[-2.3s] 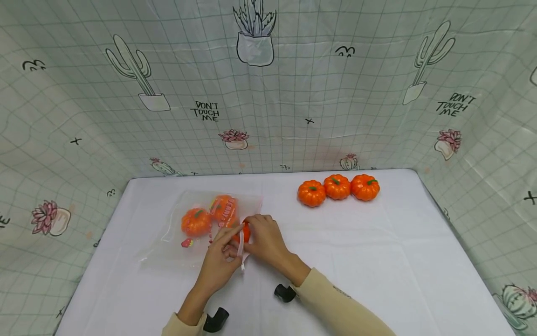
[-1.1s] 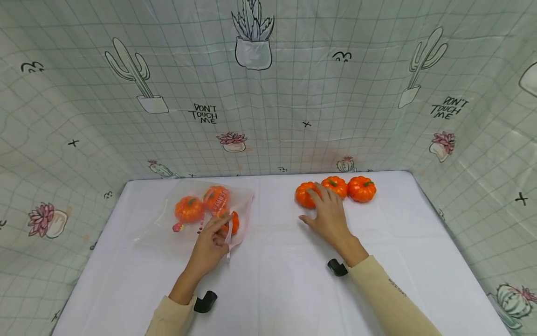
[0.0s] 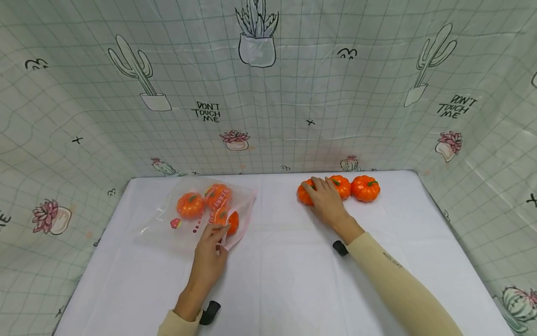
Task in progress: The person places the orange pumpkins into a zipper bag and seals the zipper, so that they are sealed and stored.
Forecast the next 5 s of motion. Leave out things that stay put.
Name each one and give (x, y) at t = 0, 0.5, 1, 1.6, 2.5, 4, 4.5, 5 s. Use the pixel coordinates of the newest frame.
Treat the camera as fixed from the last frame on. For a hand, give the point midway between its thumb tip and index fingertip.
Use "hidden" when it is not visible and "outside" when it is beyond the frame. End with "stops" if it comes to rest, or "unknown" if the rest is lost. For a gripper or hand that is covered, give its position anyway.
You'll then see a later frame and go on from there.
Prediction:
small orange pumpkin: (310, 192) (300, 201) (279, 213) (258, 224) (243, 226) (237, 227) stops
right hand: (308, 195) (299, 202) (279, 217) (258, 228) (243, 228) (243, 228) (238, 227) (246, 224)

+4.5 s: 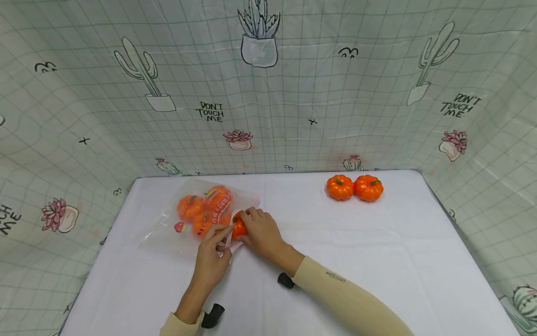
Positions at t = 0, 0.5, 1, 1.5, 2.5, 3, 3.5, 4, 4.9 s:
small orange pumpkin: (340, 187) (340, 187) (340, 187) (340, 187) (340, 187) (339, 187) (332, 190) (321, 200) (277, 223)
right hand: (241, 226) (249, 223) (284, 213) (323, 196) (343, 188) (341, 189) (332, 190) (321, 200) (280, 224)

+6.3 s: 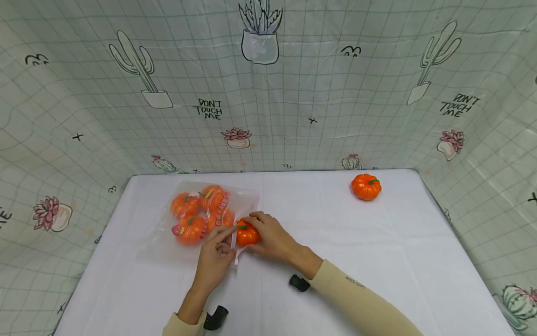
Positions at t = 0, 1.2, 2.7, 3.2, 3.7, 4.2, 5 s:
small orange pumpkin: (248, 232) (239, 233) (234, 230) stops
right hand: (247, 232) (242, 232) (265, 223) (305, 208) (340, 199) (359, 193) (366, 191)

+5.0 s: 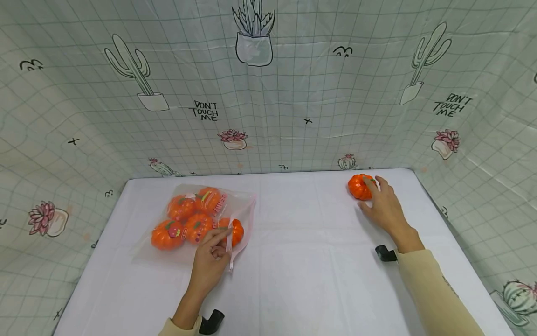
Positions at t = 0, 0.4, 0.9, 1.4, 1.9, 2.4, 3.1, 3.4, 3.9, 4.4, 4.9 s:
small orange pumpkin: (362, 187) (362, 186) (361, 186) (358, 185) (341, 189) (307, 205) (268, 224) (257, 228) (250, 226) (251, 222) (249, 220)
right hand: (363, 191) (361, 191) (360, 187) (355, 185) (339, 191) (306, 209) (268, 229) (256, 234) (248, 231) (249, 227) (250, 218)

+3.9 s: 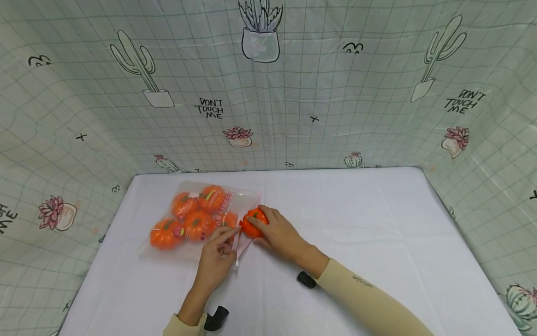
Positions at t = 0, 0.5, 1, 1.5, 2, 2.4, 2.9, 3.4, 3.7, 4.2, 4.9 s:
translucent zipper bag: (201, 223) (200, 225) (198, 227) (194, 231) (191, 233) (191, 234) (191, 234) (191, 237) (190, 237) (190, 244) (192, 266)
small orange pumpkin: (185, 205) (185, 205) (185, 205) (185, 205) (185, 205) (185, 205) (185, 205) (185, 205) (185, 205) (162, 234) (159, 264)
small orange pumpkin: (212, 198) (212, 198) (212, 198) (212, 198) (212, 198) (212, 198) (212, 198) (212, 198) (212, 198) (192, 218) (188, 240)
small orange pumpkin: (166, 234) (166, 234) (166, 234) (166, 234) (166, 234) (166, 234) (166, 234) (166, 234) (166, 234) (153, 275) (154, 311)
small orange pumpkin: (198, 225) (198, 225) (198, 225) (198, 225) (198, 225) (198, 225) (198, 225) (198, 225) (198, 225) (185, 249) (187, 275)
small orange pumpkin: (227, 224) (227, 224) (227, 224) (227, 224) (227, 224) (227, 224) (227, 224) (227, 224) (227, 224) (218, 237) hidden
small orange pumpkin: (255, 223) (256, 219) (254, 218) (250, 220) (251, 227) (246, 220) (248, 221) (240, 214) (242, 216) (238, 216) (224, 227)
left hand: (241, 238) (242, 238) (242, 239) (241, 239) (237, 239) (238, 240) (238, 240) (240, 241) (239, 241) (241, 244) (247, 254)
right hand: (252, 228) (254, 224) (255, 216) (253, 220) (253, 227) (247, 219) (250, 221) (246, 215) (250, 217) (248, 216) (238, 225)

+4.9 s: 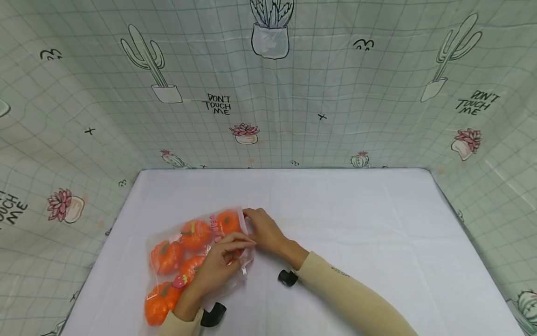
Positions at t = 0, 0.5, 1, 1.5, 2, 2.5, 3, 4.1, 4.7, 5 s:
translucent zipper bag: (196, 261) (198, 262) (207, 261) (210, 259) (217, 241) (226, 220) (226, 221) stops
small orange pumpkin: (167, 257) (169, 258) (180, 252) (182, 251) (197, 223) (213, 202) stops
small orange pumpkin: (196, 234) (198, 235) (210, 232) (212, 232) (225, 216) (239, 201) stops
small orange pumpkin: (161, 303) (165, 303) (174, 296) (175, 294) (178, 260) (187, 229) stops
small orange pumpkin: (193, 270) (195, 270) (204, 266) (207, 266) (212, 248) (220, 227) stops
small orange pumpkin: hidden hidden (245, 260) (246, 261) (246, 249) (247, 236) stops
small orange pumpkin: (228, 224) (229, 225) (241, 225) (244, 226) (254, 219) (265, 214) stops
left hand: (252, 251) (255, 253) (266, 256) (270, 258) (261, 252) (259, 249) (257, 254) (250, 254) (249, 275) (240, 272)
right hand: (243, 222) (254, 217) (259, 214) (263, 211) (278, 203) (289, 206) (287, 211) (287, 210) stops

